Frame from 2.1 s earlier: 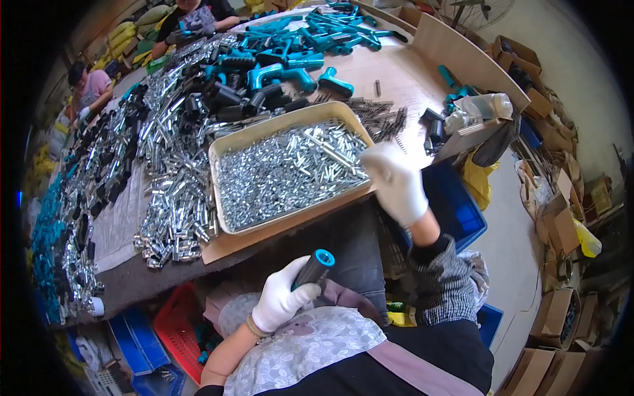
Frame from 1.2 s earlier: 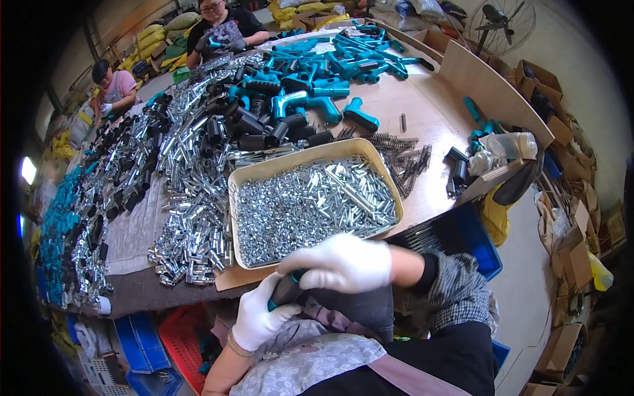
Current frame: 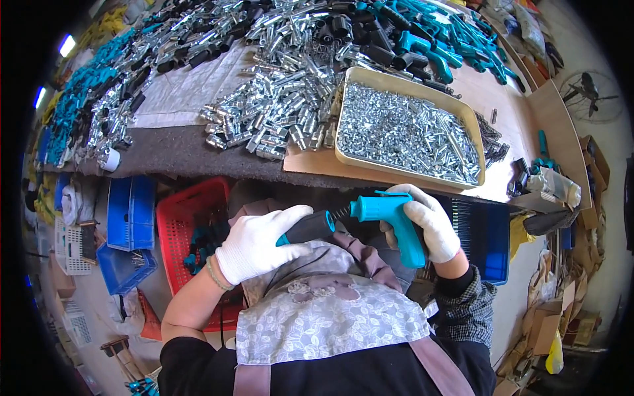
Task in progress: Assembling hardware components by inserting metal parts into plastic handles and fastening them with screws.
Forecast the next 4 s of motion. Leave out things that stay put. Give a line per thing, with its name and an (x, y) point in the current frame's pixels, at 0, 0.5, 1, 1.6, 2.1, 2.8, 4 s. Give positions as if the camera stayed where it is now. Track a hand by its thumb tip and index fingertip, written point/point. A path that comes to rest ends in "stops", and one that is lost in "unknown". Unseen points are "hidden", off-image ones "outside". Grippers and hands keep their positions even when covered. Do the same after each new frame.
black and teal barrel assembly: (309, 229) (304, 260) (301, 229) (298, 260) (294, 238) (324, 240) (340, 240)
teal pistol-grip handle: (394, 218) (376, 209) (368, 210) (360, 256) (330, 228) (360, 266) hidden
left hand: (308, 251)/(307, 207) (293, 274)/(315, 249) (294, 254)/(296, 227) (292, 252)/(293, 236) (294, 251)/(295, 236) (293, 198)/(297, 182) (264, 154)/(265, 147)
right hand: (405, 206)/(384, 197) (359, 265)/(335, 266) (415, 200)/(377, 173) (365, 231)/(346, 213) (358, 243)/(339, 228) (310, 243)/(306, 228) (321, 237)/(318, 213)

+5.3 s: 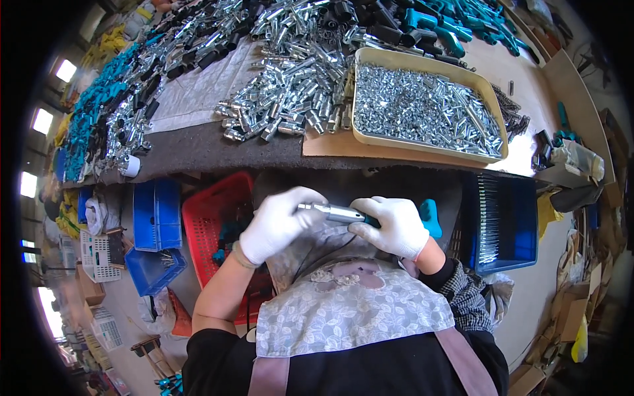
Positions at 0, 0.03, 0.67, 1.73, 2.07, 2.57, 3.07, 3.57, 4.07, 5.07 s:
black and teal barrel assembly: (384, 222) (385, 221) (385, 220) hidden hidden hidden hidden (233, 189) hidden hidden
teal pistol-grip handle: (428, 220) (428, 219) (428, 214) (342, 219) (340, 219) (352, 213) (292, 210) (202, 205) (250, 239) hidden
left hand: (319, 221)/(323, 206) (322, 223)/(325, 209) (322, 223)/(328, 208) (343, 230)/(340, 209) (344, 231)/(341, 212) (355, 221)/(351, 212) (356, 218)/(353, 214) (209, 229)/(202, 202) (262, 243)/(254, 229) (300, 69)/(304, 66)
right hand: (354, 228)/(357, 209) (354, 229)/(357, 209) (355, 227)/(358, 207) (338, 192)/(336, 185) (393, 243)/(389, 235) (350, 201)/(346, 193) (346, 200)/(352, 190) (402, 186)/(393, 186) (368, 201)/(363, 201) (357, 56)/(352, 59)

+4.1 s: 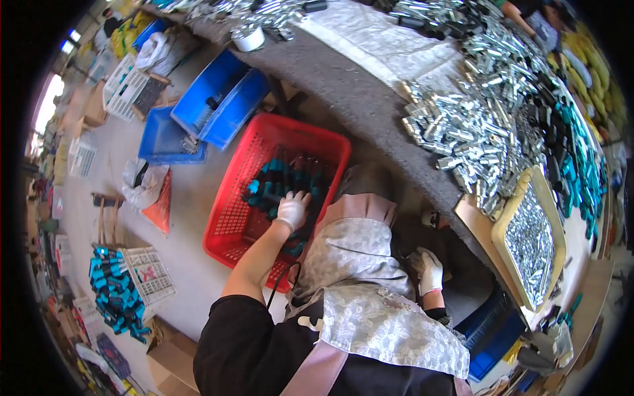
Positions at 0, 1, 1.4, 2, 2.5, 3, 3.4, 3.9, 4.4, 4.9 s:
stepped metal shaft: hidden hidden hidden (475, 105) (426, 133) (468, 169) (474, 239) hidden hidden hidden
slotted metal tube: hidden hidden hidden hidden (486, 92) (489, 213) (471, 265) (489, 243) (487, 265) (437, 296)
left hand: (303, 208)/(305, 191) (489, 126)/(488, 123) (488, 123)/(487, 117) (453, 115)/(459, 90) (428, 150)/(436, 122) (471, 163)/(475, 155) (482, 274)/(479, 235) (495, 241)/(481, 200) (495, 254)/(492, 210) (434, 306)/(446, 293)
right hand: (423, 252)/(417, 247) (532, 168)/(525, 163) (527, 144)/(521, 139) (487, 89)/(479, 78) (499, 100)/(498, 97) (496, 229)/(497, 205) (476, 274)/(455, 257) (528, 232)/(532, 223) (476, 295)/(476, 278) (452, 289)/(439, 279)

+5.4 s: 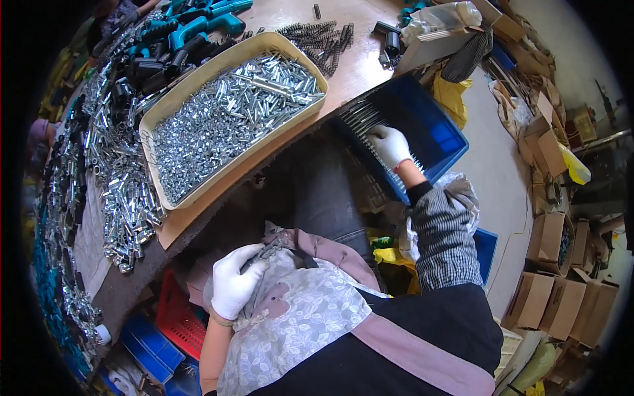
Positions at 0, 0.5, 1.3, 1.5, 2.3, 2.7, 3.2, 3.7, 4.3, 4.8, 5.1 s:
slotted metal tube: (262, 256) (257, 255) (212, 242) (199, 261) (213, 285) (219, 287) (228, 289) (217, 279) (226, 271) (218, 268) (208, 264)
wide wire spring: hidden hidden (217, 211) (199, 227) (225, 258) (232, 257) (238, 266) (230, 250) (237, 254) (233, 242) (222, 237)
thin metal plunger rod: hidden (357, 116) (243, 249) (230, 265) (253, 222) (240, 247) (241, 263) hidden hidden hidden hidden
left hand: (265, 265)/(260, 249) (257, 269)/(250, 253) (226, 268)/(207, 245) (208, 279)/(195, 260) (220, 296)/(204, 281) (227, 295)/(212, 283) (235, 297)/(221, 283) (224, 289)/(210, 277) (228, 287)/(216, 274) (223, 280)/(211, 267) (213, 276)/(201, 263)
right hand: (365, 137)/(363, 136) (341, 104)/(339, 97) (250, 253)/(244, 241) (239, 269)/(232, 259) (260, 218)/(259, 210) (244, 254)/(240, 246) (243, 275)/(235, 256) (253, 259)/(236, 247) (247, 253)/(243, 249) (255, 17)/(254, 20) (238, 6)/(237, 2)

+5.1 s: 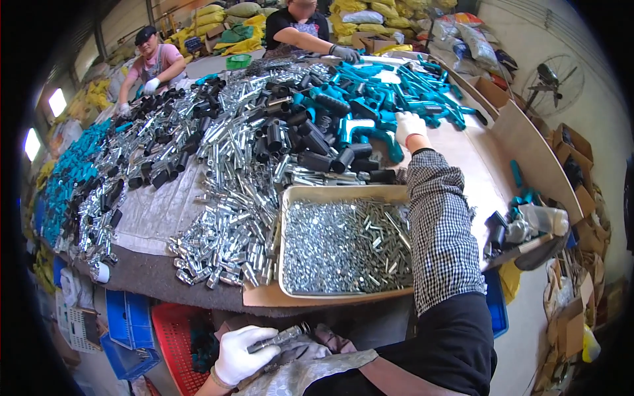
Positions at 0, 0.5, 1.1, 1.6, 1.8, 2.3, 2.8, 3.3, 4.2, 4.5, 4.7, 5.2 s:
slotted metal tube: (278, 339) (289, 329) (284, 361) (283, 350) (289, 365) (290, 373) hidden hidden hidden hidden hidden hidden
wide wire spring: (305, 328) (316, 321) (315, 355) (310, 340) hidden hidden hidden hidden hidden hidden hidden hidden
teal plastic sleeve: hidden hidden (427, 152) (350, 343) (344, 354) (323, 367) (324, 366) (328, 352) (303, 359) (303, 361) (306, 363) (320, 370)
teal plastic sleeve: hidden hidden (439, 180) (480, 257) stops
small metal pin: hidden hidden hidden hidden hidden hidden hidden (381, 268) hidden hidden hidden (316, 371)
left hand: (277, 350)/(273, 334) (284, 342)/(278, 324) (277, 371)/(275, 354) (281, 361)/(278, 346) (287, 373)/(287, 359) (309, 384)/(308, 359) (331, 375)/(331, 351) (320, 369)/(320, 344) (308, 368)/(304, 350) (307, 370)/(305, 352) (308, 374)/(305, 356) (308, 383)/(310, 362)
right hand: (400, 125)/(399, 118) (385, 114)/(388, 113) (436, 163)/(437, 155) (364, 359)/(363, 337) (356, 359)/(353, 347) (327, 365)/(322, 354) (324, 363)/(317, 341) (382, 268)/(383, 265) (319, 357)/(316, 351) (319, 363)/(318, 353) (317, 357)/(318, 348) (319, 373)/(321, 369)

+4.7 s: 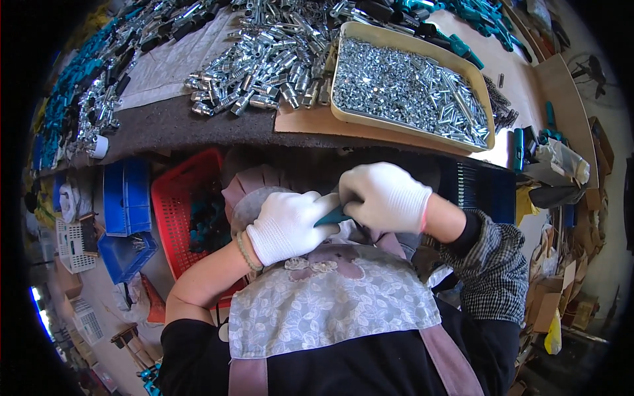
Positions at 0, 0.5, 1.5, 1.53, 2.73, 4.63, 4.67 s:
teal plastic sleeve: (335, 215) (349, 225) (338, 198) (335, 198) (322, 195) (328, 144) (329, 143)
small metal pin: hidden (344, 227) (337, 199) (334, 199) hidden hidden hidden
left hand: (335, 230)/(335, 205) (334, 242)/(342, 210) (310, 218)/(327, 186) (308, 215)/(324, 184) (314, 203)/(330, 152) (312, 160)/(322, 141) (314, 160)/(323, 141)
right hand: (350, 206)/(350, 197) (350, 228)/(346, 229) (369, 137)/(375, 127) (384, 101)/(388, 96) (332, 210)/(326, 179) (367, 143)/(366, 137) (359, 148)/(358, 142)

